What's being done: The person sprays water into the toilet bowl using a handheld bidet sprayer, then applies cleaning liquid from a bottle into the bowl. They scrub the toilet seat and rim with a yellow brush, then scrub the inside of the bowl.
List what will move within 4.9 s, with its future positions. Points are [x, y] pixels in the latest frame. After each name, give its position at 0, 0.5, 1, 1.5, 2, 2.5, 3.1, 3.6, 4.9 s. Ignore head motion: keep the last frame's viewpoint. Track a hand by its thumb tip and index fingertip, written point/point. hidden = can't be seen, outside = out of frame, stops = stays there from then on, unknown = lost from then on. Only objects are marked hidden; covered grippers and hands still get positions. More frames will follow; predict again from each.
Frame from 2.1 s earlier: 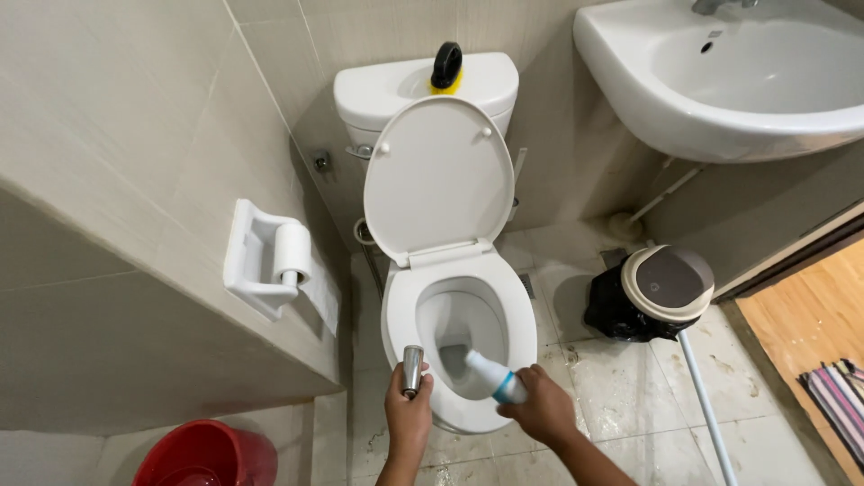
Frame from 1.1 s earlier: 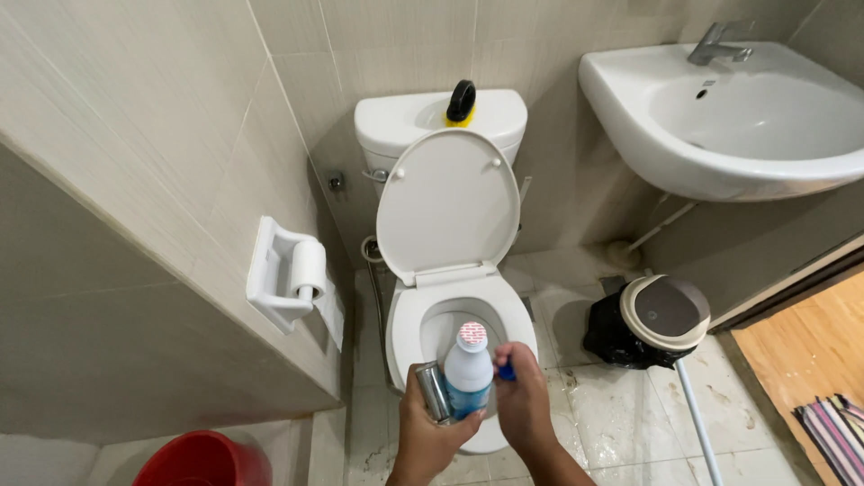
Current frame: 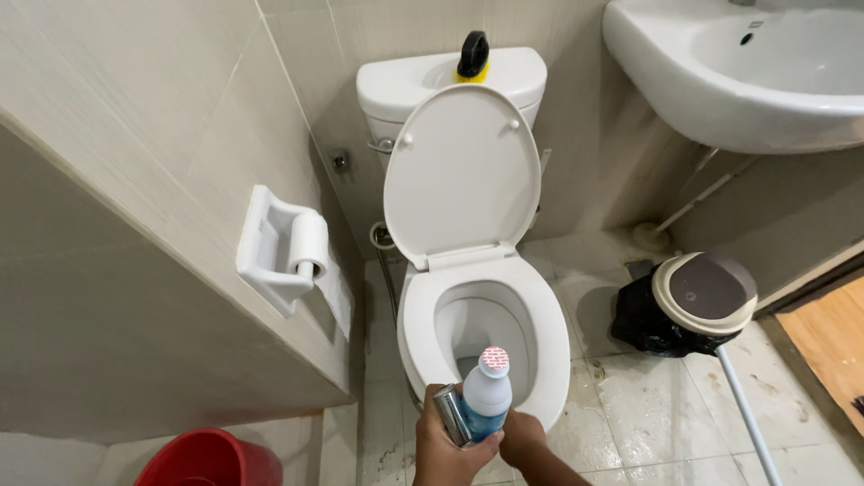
chrome handheld bidet sprayer: [452, 416] [430, 363] [432, 255] [425, 186] [426, 187] [441, 287] [401, 430] [389, 425] [424, 348]
white cleaner bottle with blue label: [486, 398] [467, 340] [458, 228] [448, 165] [449, 164] [483, 256] [558, 415] [515, 412] [538, 305]
white toilet seat ring: [483, 351] [488, 303] [480, 217] [462, 169] [461, 178] stops
left hand: [499, 433]/[464, 392] [485, 379]/[441, 339] [482, 253]/[435, 235] [470, 186]/[427, 171] [475, 184]/[434, 175] [471, 295]/[440, 268] [423, 434]/[401, 407] [406, 428]/[387, 408] [438, 355]/[420, 339]
right hand: [499, 435]/[502, 416] [514, 384]/[508, 360] [495, 188]/[483, 167] [493, 118]/[465, 72] [470, 172]/[450, 176] [473, 296]/[470, 259] [556, 462]/[581, 423] [528, 455]/[545, 424] [537, 328]/[558, 321]

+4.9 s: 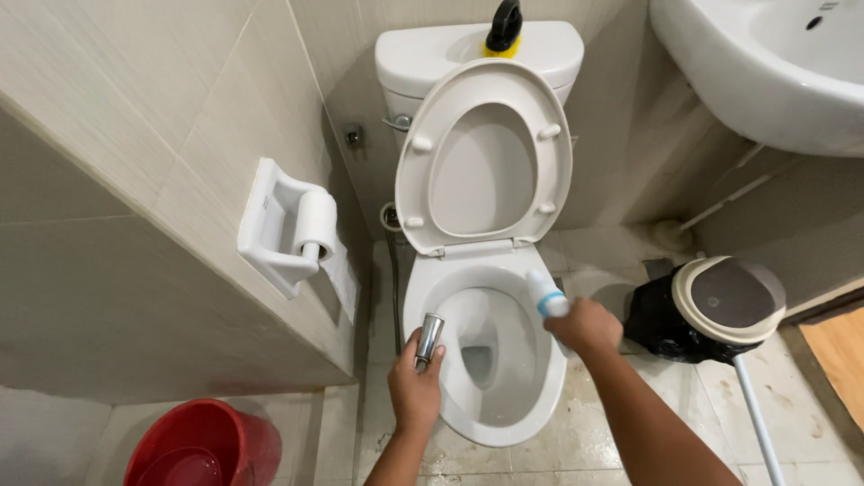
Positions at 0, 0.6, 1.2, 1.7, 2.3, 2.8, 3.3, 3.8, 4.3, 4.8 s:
chrome handheld bidet sprayer: [428, 340] [440, 378] [424, 368] [424, 353] [425, 355] [427, 359] [425, 367] [431, 372] [433, 387] [438, 430]
white cleaner bottle with blue label: [551, 302] [530, 409] [517, 399] [513, 321] [537, 357] [535, 357] [544, 365] [536, 367] [543, 417] [556, 483]
left hand: [443, 348]/[425, 329] [452, 388]/[434, 365] [437, 378]/[420, 358] [436, 363]/[421, 342] [437, 363]/[422, 344] [439, 368]/[423, 348] [438, 376]/[423, 355] [444, 382]/[428, 358] [448, 398]/[429, 373] [454, 446]/[432, 416]
right hand: [547, 327]/[569, 320] [535, 450]/[551, 432] [530, 434]/[545, 408] [518, 348]/[533, 332] [540, 381]/[554, 367] [542, 377]/[557, 368] [551, 386]/[563, 374] [542, 388]/[557, 376] [557, 439]/[567, 424] outside

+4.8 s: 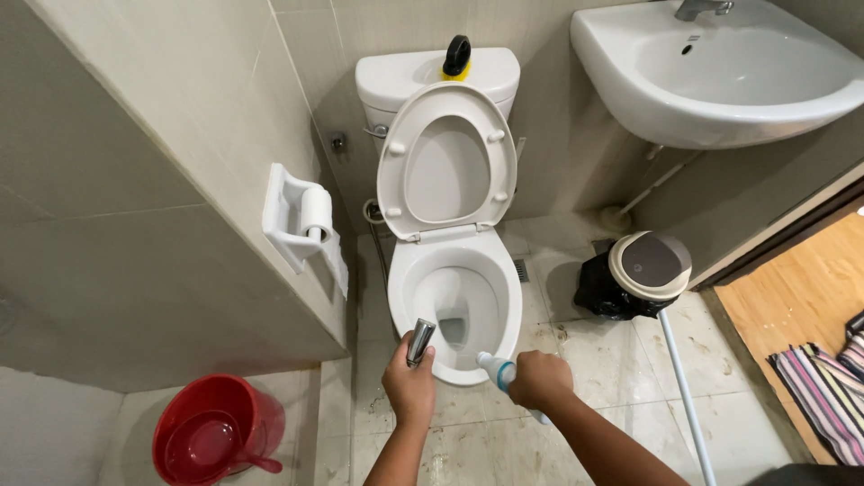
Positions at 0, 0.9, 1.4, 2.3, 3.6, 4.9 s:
chrome handheld bidet sprayer: [420, 340] [423, 333] [415, 312] [456, 185] [454, 158] [379, 226]
white cleaner bottle with blue label: [505, 375] [535, 355] [503, 326] [520, 196] [526, 167] [478, 215]
left hand: [431, 348]/[415, 333] [436, 343]/[416, 325] [427, 322]/[411, 304] [463, 193]/[450, 180] [468, 167]/[449, 152] [392, 234]/[377, 216]
right hand: [522, 392]/[527, 381] [548, 370]/[555, 359] [522, 343]/[525, 338] [536, 207]/[540, 205] [514, 190]/[526, 165] [464, 239]/[480, 201]

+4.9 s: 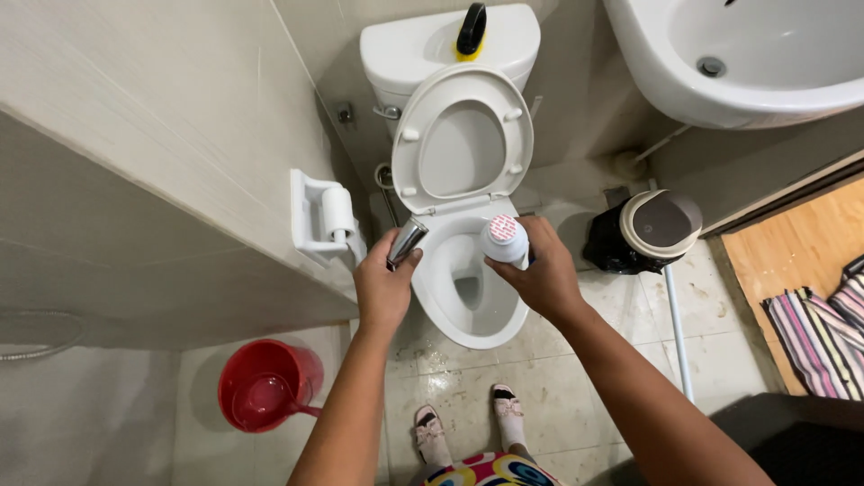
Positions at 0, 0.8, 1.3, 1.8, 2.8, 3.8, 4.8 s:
chrome handheld bidet sprayer: [406, 242] [390, 248] [421, 195] [457, 89] [393, 40] [401, 49] [402, 60]
white cleaner bottle with blue label: [505, 243] [485, 244] [511, 181] [527, 84] outside [428, 6] [428, 6]
blue bottle cap: hidden [510, 262] [533, 198] [546, 102] hidden [449, 28] outside
left hand: [420, 252]/[404, 230] [406, 257]/[394, 235] [434, 202]/[417, 183] [471, 95]/[453, 81] [407, 43]/[387, 36] [413, 51]/[396, 45] [414, 63]/[396, 56]
right hand: [490, 261]/[507, 225] [465, 264]/[486, 229] [493, 199]/[510, 166] [512, 105]/[526, 73] [417, 19]/outside [447, 19]/[445, 9] outside

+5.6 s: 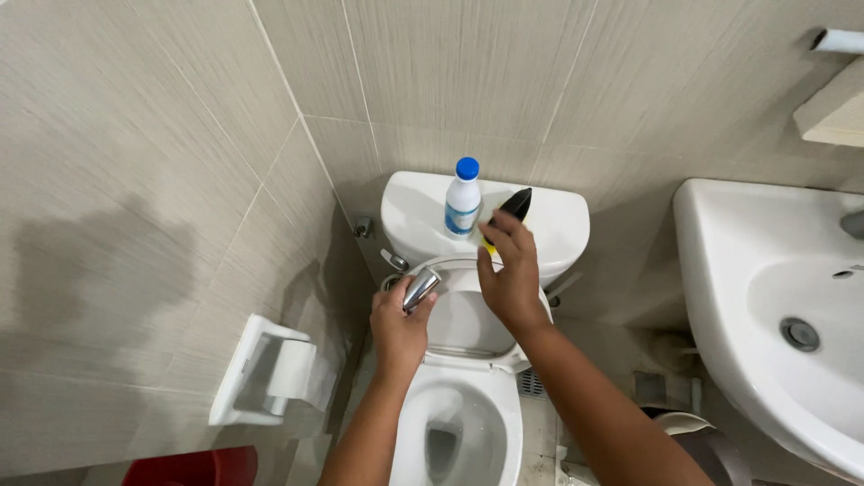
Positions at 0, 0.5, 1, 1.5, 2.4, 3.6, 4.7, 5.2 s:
chrome handheld bidet sprayer: [420, 288] [416, 312] [416, 326] [408, 354] outside outside [340, 368] [328, 242]
white toilet seat ring: [464, 316] [469, 309] [471, 316] [468, 342] [460, 405] stops
left hand: [434, 296]/[418, 278] [431, 318]/[414, 298] [430, 332]/[412, 312] [422, 360]/[404, 337] outside outside [333, 377]/[338, 331] [297, 271]/[301, 222]
right hand: [481, 250]/[484, 221] [491, 283]/[478, 260] [481, 311]/[470, 297] [484, 354]/[476, 345] outside outside [360, 359]/[376, 361] [343, 239]/[353, 247]

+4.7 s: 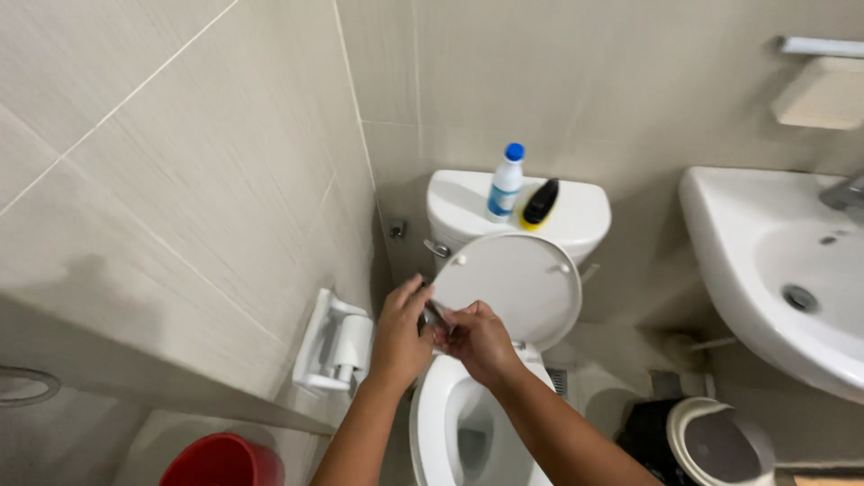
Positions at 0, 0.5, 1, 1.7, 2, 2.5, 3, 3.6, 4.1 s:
chrome handheld bidet sprayer: [436, 316] [402, 228] [391, 212] [385, 199] [394, 218] [397, 209] stops
black scrub brush with yellow bristles: [540, 204] [540, 204] [540, 204] [540, 204] [540, 204] [540, 204] [540, 204] [540, 211] [549, 230]
left hand: [426, 328]/[430, 288] [376, 253]/[380, 212] [349, 247]/[356, 213] [355, 251]/[363, 220] [355, 250]/[363, 221] [359, 246]/[365, 218] [410, 260]/[417, 222] [445, 281]/[454, 244] [454, 298]/[460, 255]
right hand: [448, 312]/[460, 315] [413, 226]/[420, 233] [401, 213]/[408, 219] [392, 203]/[402, 208] [402, 222]/[408, 222] [393, 229]/[397, 221] [461, 251]/[476, 222] [534, 204]/[542, 202] [551, 260]/[561, 248]

